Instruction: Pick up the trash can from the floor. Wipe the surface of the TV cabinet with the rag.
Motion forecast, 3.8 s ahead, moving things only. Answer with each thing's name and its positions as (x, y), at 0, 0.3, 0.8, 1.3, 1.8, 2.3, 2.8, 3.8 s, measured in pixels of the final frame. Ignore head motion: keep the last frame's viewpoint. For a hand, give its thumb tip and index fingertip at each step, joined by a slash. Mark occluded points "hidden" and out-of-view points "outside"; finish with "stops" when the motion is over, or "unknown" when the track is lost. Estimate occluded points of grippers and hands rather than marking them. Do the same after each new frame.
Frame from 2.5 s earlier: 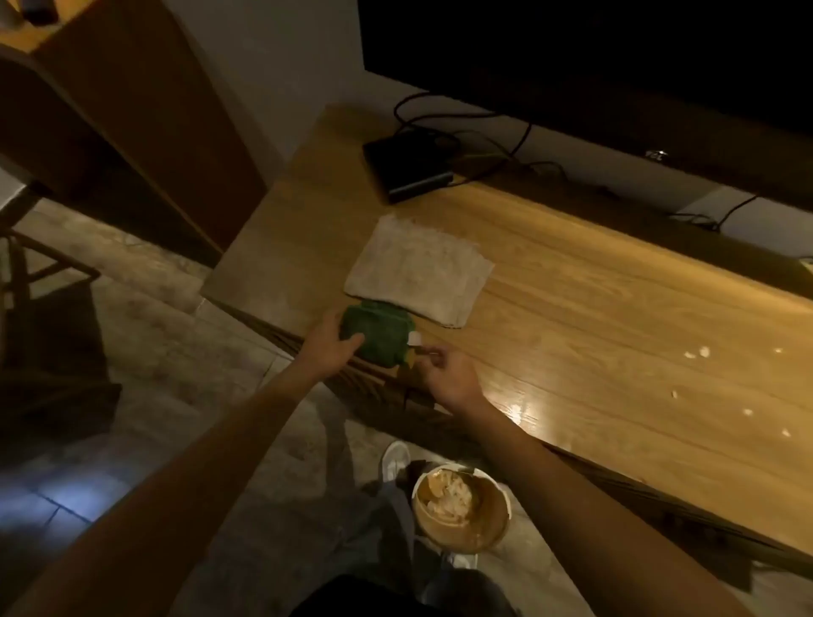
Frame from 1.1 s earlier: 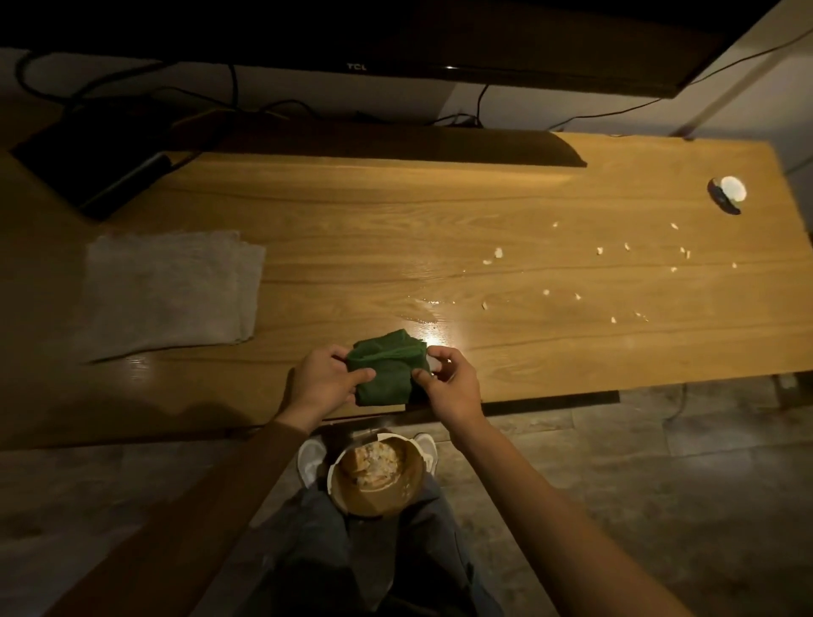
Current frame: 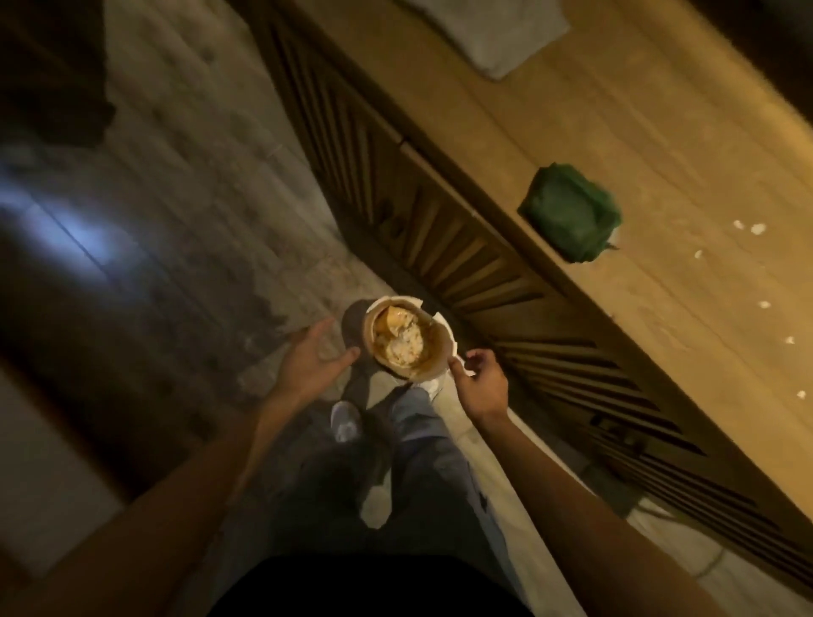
green rag: (572, 212) (572, 212) (572, 212) (572, 212) (572, 212) (572, 212) (567, 202) (561, 156)
small white trash can: (409, 338) (409, 338) (409, 338) (411, 328) (399, 335) (384, 309) (406, 294) (432, 272)
left hand: (357, 352)/(335, 319) (351, 392)/(343, 383) (393, 367)/(386, 369) (398, 362)/(390, 357) (384, 372)/(369, 361) (362, 333)/(344, 328) (393, 298)/(368, 314) (406, 295)/(404, 312)
right hand: (453, 356)/(466, 357) (447, 385)/(453, 386) (445, 352)/(453, 350) (456, 361)/(464, 347) (456, 372)/(468, 357) (463, 359)/(462, 355) (598, 181)/(604, 146) (594, 118)/(575, 98)

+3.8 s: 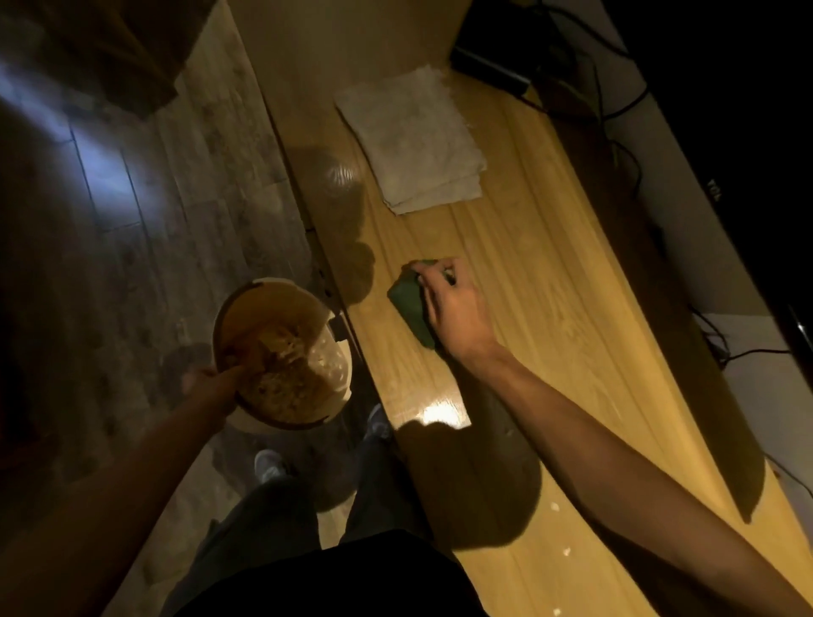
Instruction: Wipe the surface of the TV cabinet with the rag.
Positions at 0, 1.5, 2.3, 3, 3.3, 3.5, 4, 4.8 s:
green rag: (414, 303) (319, 316) (605, 279) (418, 301) (286, 397) (322, 387) (612, 310) (396, 353)
small white trash can: (281, 355) (265, 358) (279, 379) (272, 384) (259, 408) (271, 413) (302, 418) (305, 434)
left hand: (247, 367)/(237, 381) (234, 364)/(218, 382) (239, 389)/(232, 395) (242, 386)/(230, 397) (241, 403)/(225, 404) (250, 412)/(237, 412) (263, 422)/(245, 440) (270, 441)/(250, 451)
right hand: (425, 288)/(419, 265) (309, 324)/(295, 302) (628, 254)/(622, 247) (426, 311)/(412, 281) (293, 415)/(266, 381) (331, 395)/(309, 363) (636, 305)/(629, 280) (387, 381)/(371, 353)

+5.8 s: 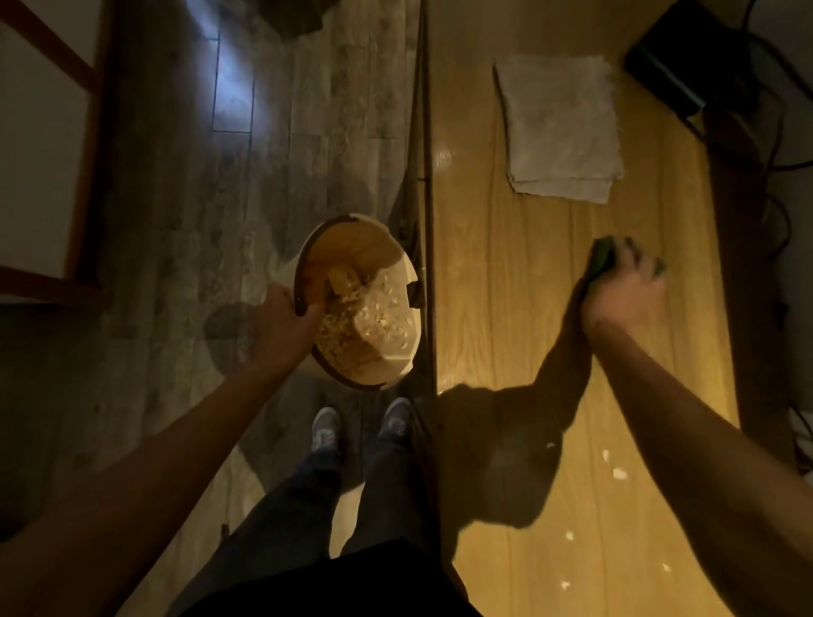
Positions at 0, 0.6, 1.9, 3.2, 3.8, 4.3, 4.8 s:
green rag: (610, 260) (361, 333) (369, 423) (615, 446) (400, 490) (735, 543) (715, 572)
small white trash can: (354, 303) (350, 320) (349, 423) (363, 434) (350, 471) (368, 478) (367, 494)
left hand: (314, 305)/(297, 305) (316, 330)/(296, 328) (324, 430)/(297, 431) (323, 448)/(298, 455) (319, 478)/(295, 486) (327, 491)/(303, 494) (325, 516)/(300, 519)
right hand: (622, 275)/(625, 245) (376, 346)/(358, 308) (362, 444)/(352, 410) (603, 458)/(618, 419) (407, 506)/(405, 458) (753, 571)/(783, 531) (729, 604)/(741, 556)

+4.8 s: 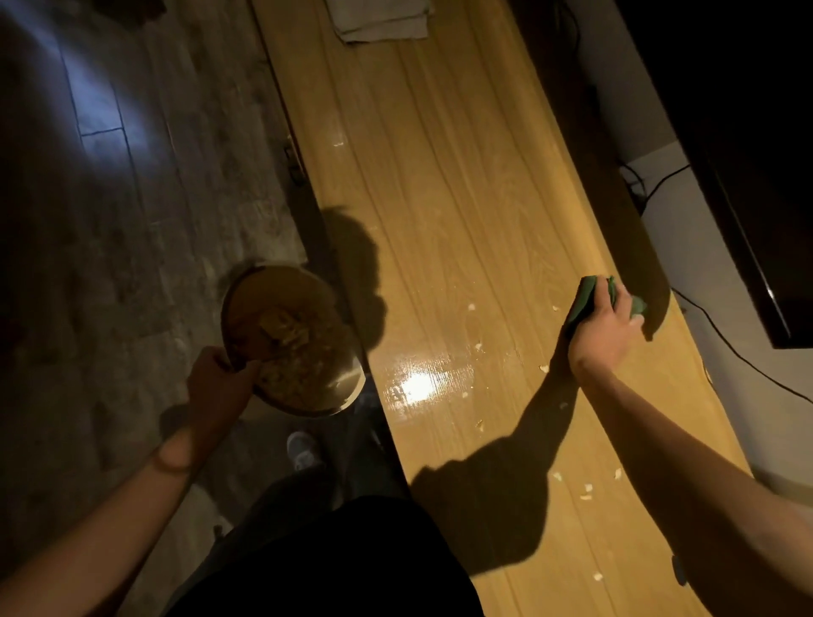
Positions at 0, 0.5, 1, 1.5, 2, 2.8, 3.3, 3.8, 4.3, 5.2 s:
green rag: (594, 300) (429, 287) (311, 370) (637, 358) (608, 362) (332, 473) (674, 447) (634, 411) (350, 518) (694, 445)
small white trash can: (293, 340) (284, 351) (279, 373) (308, 391) (314, 409) (304, 449) (332, 470) (338, 483) (322, 507) (353, 527)
left hand: (256, 364)/(234, 373) (265, 362)/(236, 375) (254, 382)/(231, 388) (278, 397)/(255, 413) (276, 428)/(256, 434) (281, 470)/(258, 454) (303, 478)/(274, 486) (302, 514)/(289, 525) (313, 523)/(289, 546) (316, 555)/(299, 558)
right hand: (608, 317)/(607, 279) (435, 302)/(425, 265) (327, 380)/(303, 335) (645, 373)/(657, 330) (616, 377)/(613, 339) (349, 486)/(330, 443) (692, 465)/(699, 422) (646, 427)/(646, 389) (342, 531)/(325, 505) (716, 471)/(708, 427)

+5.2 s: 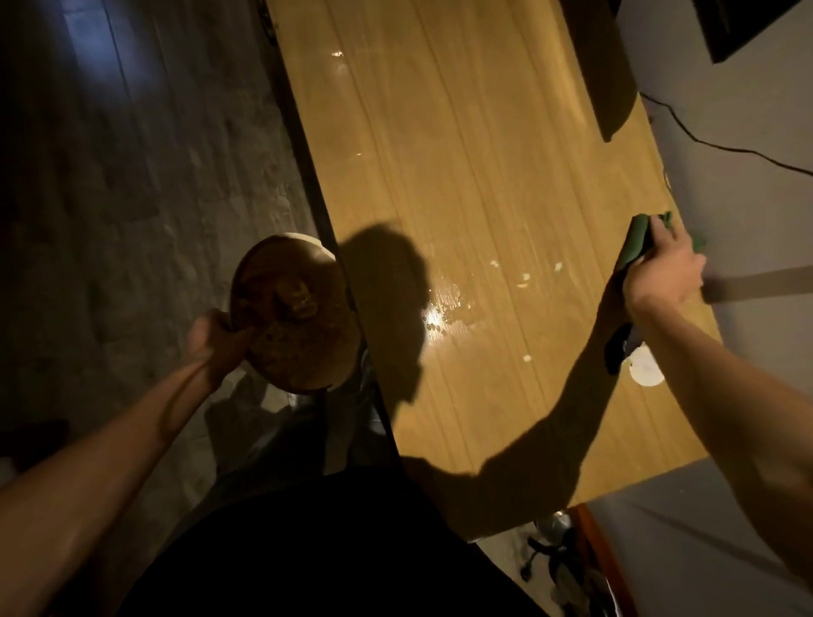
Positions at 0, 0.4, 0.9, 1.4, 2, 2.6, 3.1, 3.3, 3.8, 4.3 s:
green rag: (642, 239) (425, 266) (310, 331) (639, 311) (540, 328) (326, 386) (624, 296) (565, 304) (299, 438) (627, 375)
small white trash can: (296, 314) (290, 320) (276, 331) (299, 348) (304, 367) (288, 397) (310, 378) (311, 381) (294, 413) (318, 429)
left hand: (257, 330)/(241, 331) (258, 332)/(239, 342) (249, 350)/(237, 349) (264, 365)/(242, 368) (267, 386)/(245, 387) (261, 405)/(231, 422) (269, 392)/(247, 396) (274, 393)/(252, 397) (272, 433)/(247, 436) (287, 457)/(272, 459)
right hand: (660, 259)/(657, 220) (416, 281)/(415, 240) (327, 349)/(309, 301) (662, 341)/(656, 288) (535, 356)/(547, 309) (333, 396)/(329, 359) (655, 318)/(650, 276) (568, 323)/(570, 282) (324, 453)/(290, 416) (648, 398)/(653, 362)

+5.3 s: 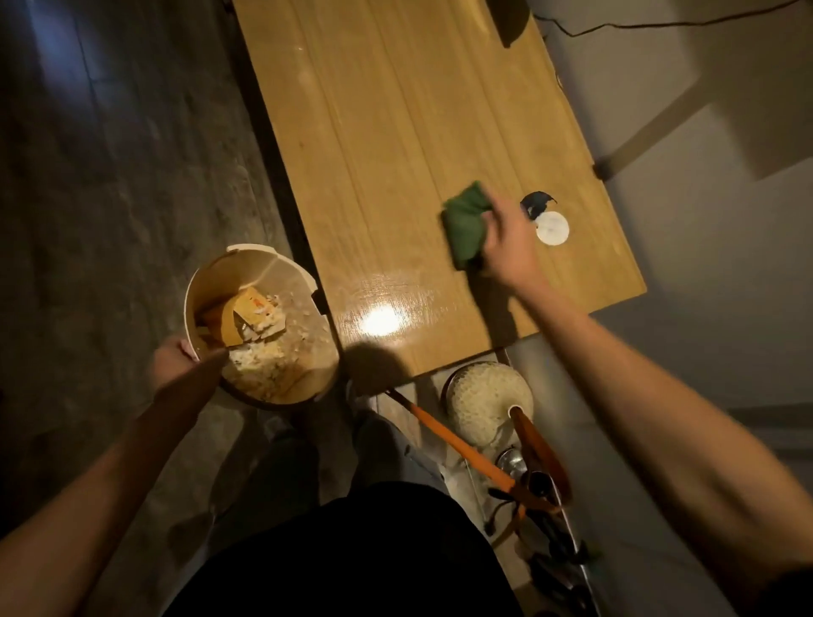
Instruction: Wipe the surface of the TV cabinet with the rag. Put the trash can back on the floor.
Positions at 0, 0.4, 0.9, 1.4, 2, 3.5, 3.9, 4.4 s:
green rag: (465, 225) (583, 246) (302, 306) (369, 311) (605, 279) (119, 247) (113, 141) (93, 21)
small white trash can: (263, 327) (269, 347) (260, 353) (269, 364) (280, 386) (57, 292) (45, 181) (38, 62)
left hand: (226, 352)/(204, 355) (231, 364)/(214, 375) (234, 372)/(212, 381) (237, 384)/(214, 387) (246, 412)/(225, 420) (13, 310)/(19, 313) (7, 197)/(10, 210) outside
right hand: (481, 216)/(481, 190) (596, 259)/(605, 233) (300, 329)/(293, 298) (394, 311)/(391, 283) (619, 283)/(630, 263) (141, 237)/(129, 197) (121, 127)/(140, 103) (70, 7)/(144, 38)

